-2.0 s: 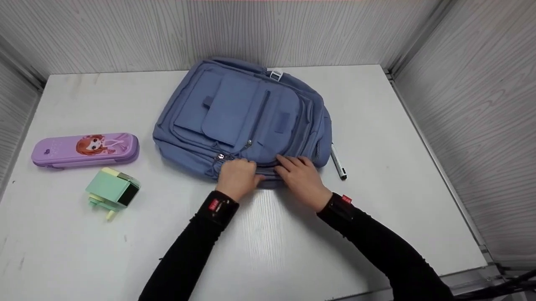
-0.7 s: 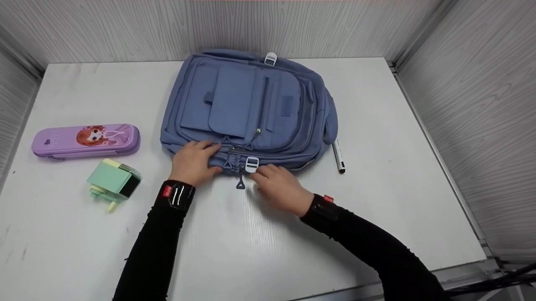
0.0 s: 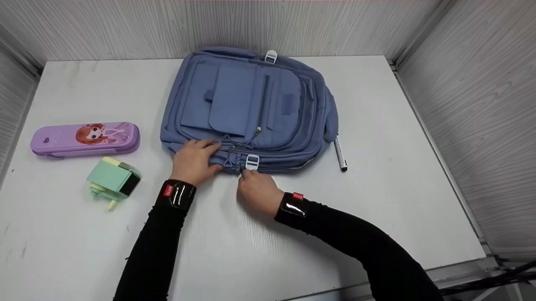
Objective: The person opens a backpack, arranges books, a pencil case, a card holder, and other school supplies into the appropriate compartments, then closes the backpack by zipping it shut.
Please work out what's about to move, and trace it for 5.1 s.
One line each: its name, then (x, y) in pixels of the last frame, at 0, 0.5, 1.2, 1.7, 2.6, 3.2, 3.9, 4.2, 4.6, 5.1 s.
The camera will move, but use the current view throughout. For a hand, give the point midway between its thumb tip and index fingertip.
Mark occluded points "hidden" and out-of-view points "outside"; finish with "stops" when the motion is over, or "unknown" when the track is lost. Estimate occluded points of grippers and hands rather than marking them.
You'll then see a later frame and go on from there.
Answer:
blue backpack: (250, 110) (250, 110) (250, 110) (250, 110) (251, 111) (251, 110) (246, 113) (244, 114) (241, 117) (238, 120)
left hand: (218, 151) (218, 151) (216, 151) (216, 151) (285, 164) (292, 161) (279, 172) (275, 176) (267, 184) (255, 182)
right hand: (243, 179) (253, 171) (293, 169) (318, 162) (312, 165) (304, 168) (324, 147) (326, 139) (333, 123) (334, 131)

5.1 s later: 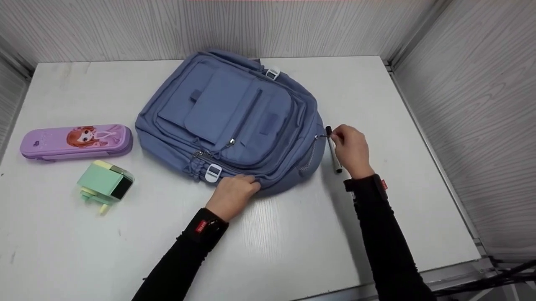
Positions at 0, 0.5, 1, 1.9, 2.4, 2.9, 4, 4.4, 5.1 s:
left hand: (250, 185) (219, 182) (205, 180) (253, 166) (250, 166) (249, 169) (229, 170) (205, 167) (210, 162)
right hand: (329, 132) (320, 150) (307, 158) (302, 159) (307, 140) (315, 128) (326, 123) (320, 146) (302, 168)

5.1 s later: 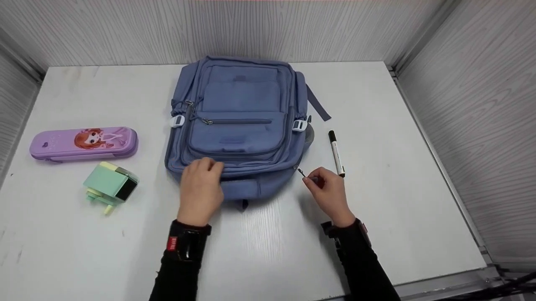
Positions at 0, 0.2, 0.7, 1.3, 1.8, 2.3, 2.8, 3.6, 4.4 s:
left hand: (213, 167) (240, 168) (243, 170) (243, 172) (242, 175) (241, 173) (243, 172) (188, 155) unknown
right hand: (303, 175) (302, 176) (313, 149) (313, 122) (313, 114) (315, 121) (306, 127) (253, 176) unknown

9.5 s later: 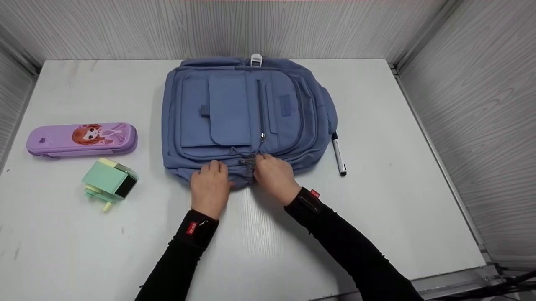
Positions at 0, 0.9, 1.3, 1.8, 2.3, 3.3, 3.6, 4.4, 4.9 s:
left hand: (226, 170) (225, 172) (225, 172) (217, 166) (199, 152) (271, 172) (272, 172) (267, 174) (263, 175)
right hand: (257, 163) (310, 156) (322, 151) (320, 163) (297, 184) (291, 185) (299, 180) (330, 134) (328, 115)

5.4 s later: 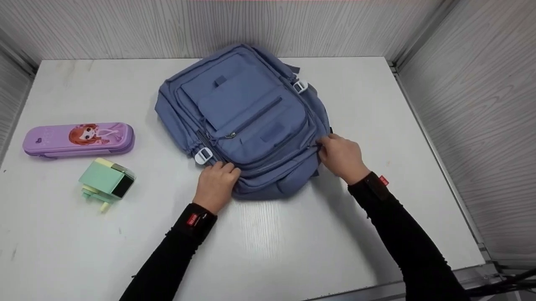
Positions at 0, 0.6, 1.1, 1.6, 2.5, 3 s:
left hand: (229, 170) (197, 153) (232, 170) (249, 171) stops
right hand: (317, 141) (293, 174) (291, 173) (295, 170) (318, 120) (316, 117)

